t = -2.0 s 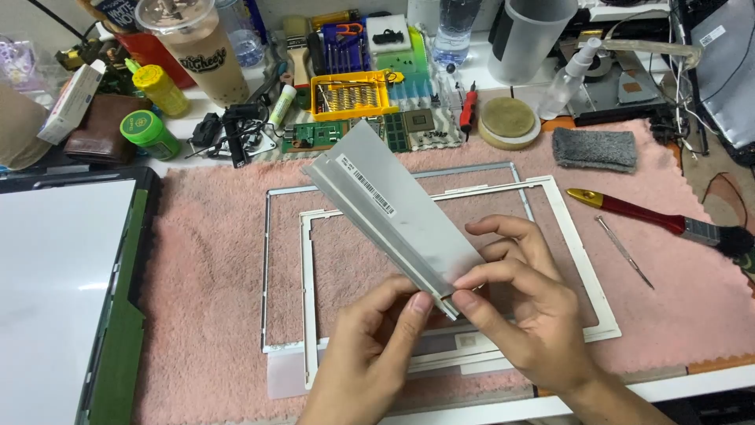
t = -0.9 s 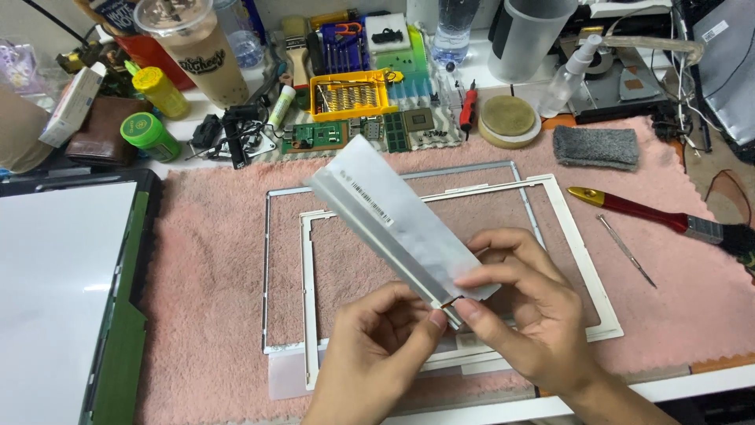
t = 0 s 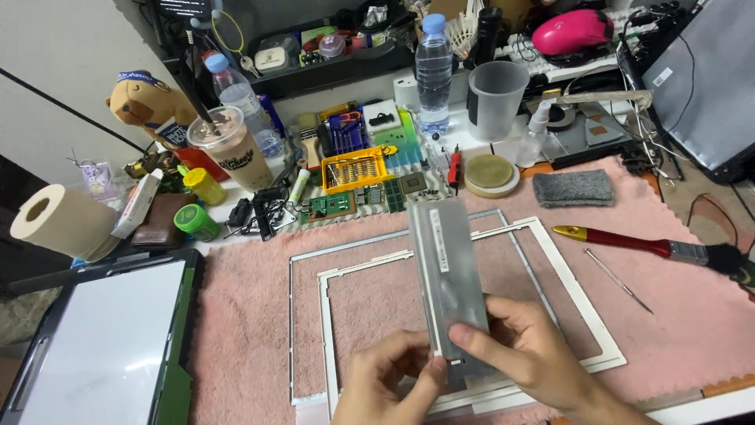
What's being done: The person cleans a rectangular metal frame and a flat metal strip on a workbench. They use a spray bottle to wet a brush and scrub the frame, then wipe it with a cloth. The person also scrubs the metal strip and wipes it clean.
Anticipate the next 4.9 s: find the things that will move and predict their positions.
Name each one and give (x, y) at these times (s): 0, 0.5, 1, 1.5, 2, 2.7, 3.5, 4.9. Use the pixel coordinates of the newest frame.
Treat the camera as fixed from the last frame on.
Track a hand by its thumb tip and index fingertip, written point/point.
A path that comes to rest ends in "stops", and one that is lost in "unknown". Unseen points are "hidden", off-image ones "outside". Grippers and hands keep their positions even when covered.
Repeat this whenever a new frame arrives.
flat metal strip with barcode label: (448, 287) (455, 287) (453, 288) (479, 290) (513, 279) (528, 298) (538, 301) (542, 311)
left hand: (445, 359)/(450, 343) (441, 361)/(450, 335) (437, 360)/(441, 343) (433, 359)/(434, 351) (441, 362)/(442, 333) (445, 368)/(440, 358) (446, 371)/(442, 365) (446, 377)/(443, 371)
right hand: (454, 331)/(444, 331) (455, 332)/(443, 328) (455, 336)/(440, 328) (455, 350)/(440, 343) (467, 338)/(463, 342) (466, 358)/(487, 373) (465, 363)/(477, 371) (466, 373)/(472, 370)

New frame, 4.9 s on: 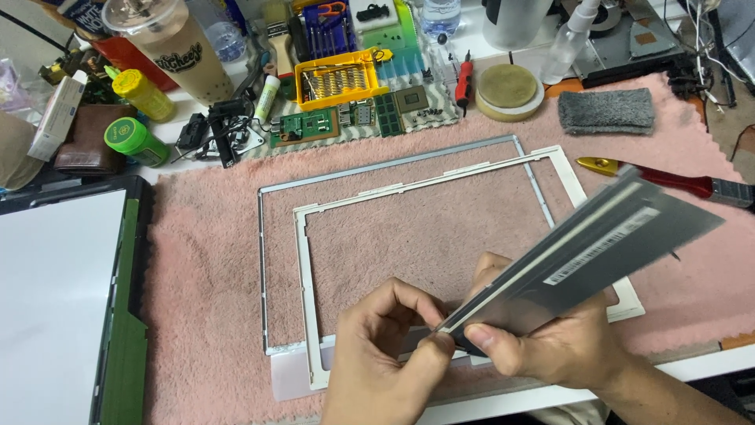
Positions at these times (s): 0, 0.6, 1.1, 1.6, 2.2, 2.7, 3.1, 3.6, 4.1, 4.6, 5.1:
flat metal strip with barcode label: (572, 262) (560, 245) (553, 227) (566, 236) (540, 223) (483, 247) (463, 245) (463, 248) (462, 244) stops
left hand: (444, 336)/(441, 329) (456, 326)/(437, 331) (455, 337)/(452, 317) (451, 330)/(449, 318) (462, 333)/(454, 317) (463, 357)/(461, 323) (459, 357)/(451, 327) (452, 348)/(448, 326) (453, 365)/(447, 315) (459, 367)/(440, 323) (452, 358)/(441, 324)
right hand: (470, 333)/(477, 328) (470, 324)/(483, 329) (481, 307)/(502, 325) (480, 311)/(500, 321) (483, 302)/(496, 314) (487, 315)/(521, 316) (479, 318)/(512, 322) (473, 316)/(505, 325) (471, 318)/(507, 325) (470, 324)/(518, 328) (471, 323)/(521, 327)

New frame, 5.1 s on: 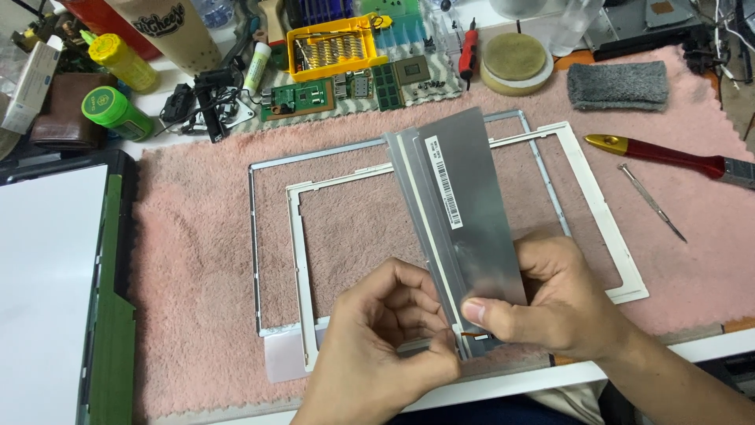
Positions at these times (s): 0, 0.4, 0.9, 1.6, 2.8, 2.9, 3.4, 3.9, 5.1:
flat metal strip with barcode label: (458, 228) (511, 206) (549, 211) (514, 202) (533, 270) (509, 257) (334, 207) (197, 219) (197, 215)
white rectangular plastic frame: (453, 242) (453, 242) (453, 242) (453, 242) (453, 242) (453, 242) (453, 242) (453, 242) (443, 218)
left hand: (451, 343)/(440, 309) (461, 332)/(450, 287) (455, 318)/(450, 299) (457, 330)/(449, 277) (417, 266)/(422, 227) (430, 273)/(461, 256) (280, 239)/(286, 203) (157, 239)/(149, 217) (298, 256)/(276, 240)
right hand: (471, 308)/(523, 312) (478, 287)/(484, 298) (478, 297)/(484, 305) (475, 272)/(482, 285) (533, 271)/(513, 275) (525, 285)/(498, 279) (504, 224)/(496, 195) (533, 185)/(526, 151) (593, 187)/(600, 173)

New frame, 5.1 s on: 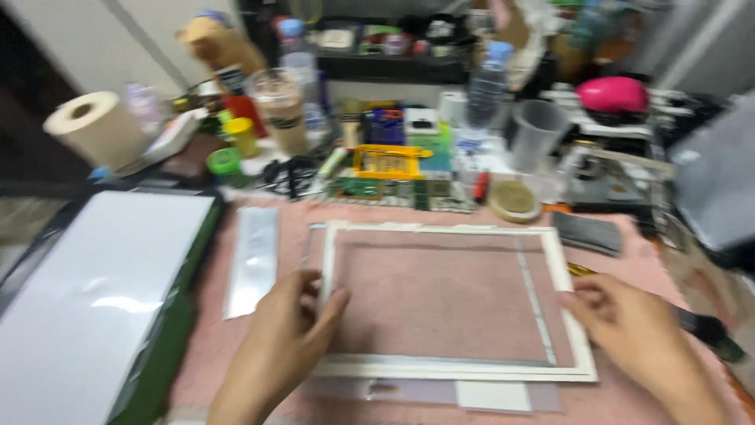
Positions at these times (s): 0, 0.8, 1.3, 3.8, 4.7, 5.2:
white rectangular plastic frame: (448, 297) (394, 277) (108, 304) hidden hidden hidden
small clear spray bottle: (557, 179) (557, 179) (557, 179) (557, 179) (626, 255) (600, 260)
left hand: (344, 294)/(325, 283) (193, 268)/(208, 251) outside (312, 308)/(311, 286) unknown
right hand: (562, 301)/(569, 292) (520, 300)/(522, 251) (241, 244)/(229, 220) (560, 174)/(604, 128) (637, 209)/(618, 190) (606, 217)/(590, 206)

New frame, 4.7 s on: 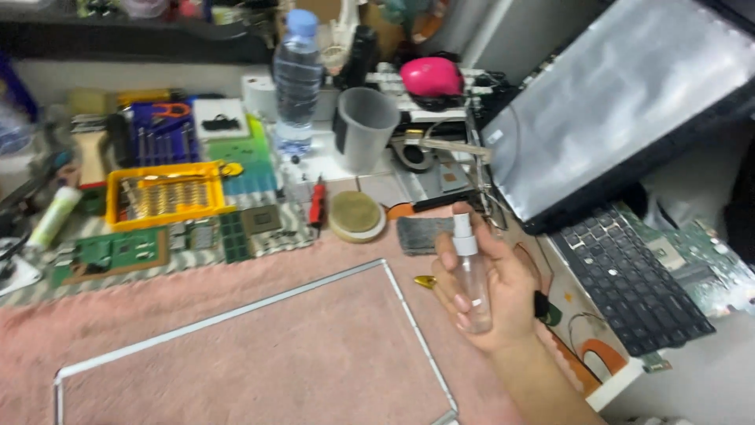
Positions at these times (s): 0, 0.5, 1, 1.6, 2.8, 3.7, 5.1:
small clear spray bottle: (473, 277) (452, 285) hidden hidden hidden hidden (403, 183)
right hand: (478, 234)/(457, 216) (451, 247)/(433, 234) (396, 263)/(384, 256) (238, 327)/(215, 314) outside outside (416, 183)/(439, 135)

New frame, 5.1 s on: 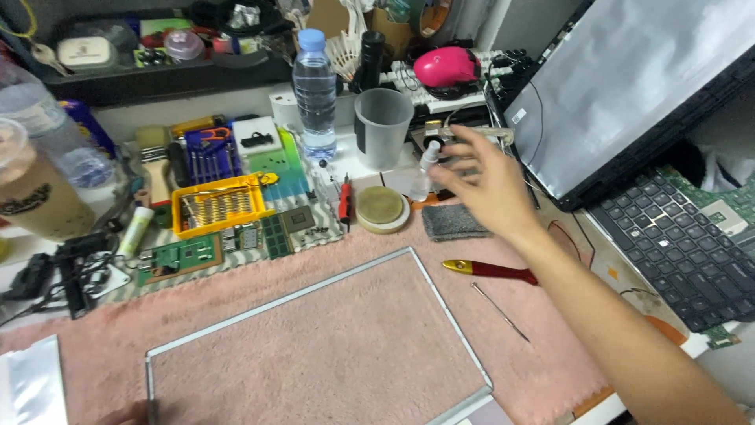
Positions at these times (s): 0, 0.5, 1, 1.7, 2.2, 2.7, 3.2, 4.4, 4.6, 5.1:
brush with red and gold handle: (521, 275) (530, 277) (477, 222) (443, 248) (443, 259) (299, 338) (158, 380) (317, 278) (223, 304) (163, 324)
right hand: (431, 174)/(451, 126) (555, 291)/(527, 278) (455, 246)/(440, 245) (398, 265)/(398, 260) (401, 262)/(398, 263) (238, 341)/(233, 340) (91, 411)/(91, 402) (250, 325)/(255, 336) (153, 376)/(167, 361) (103, 405)/(110, 389)

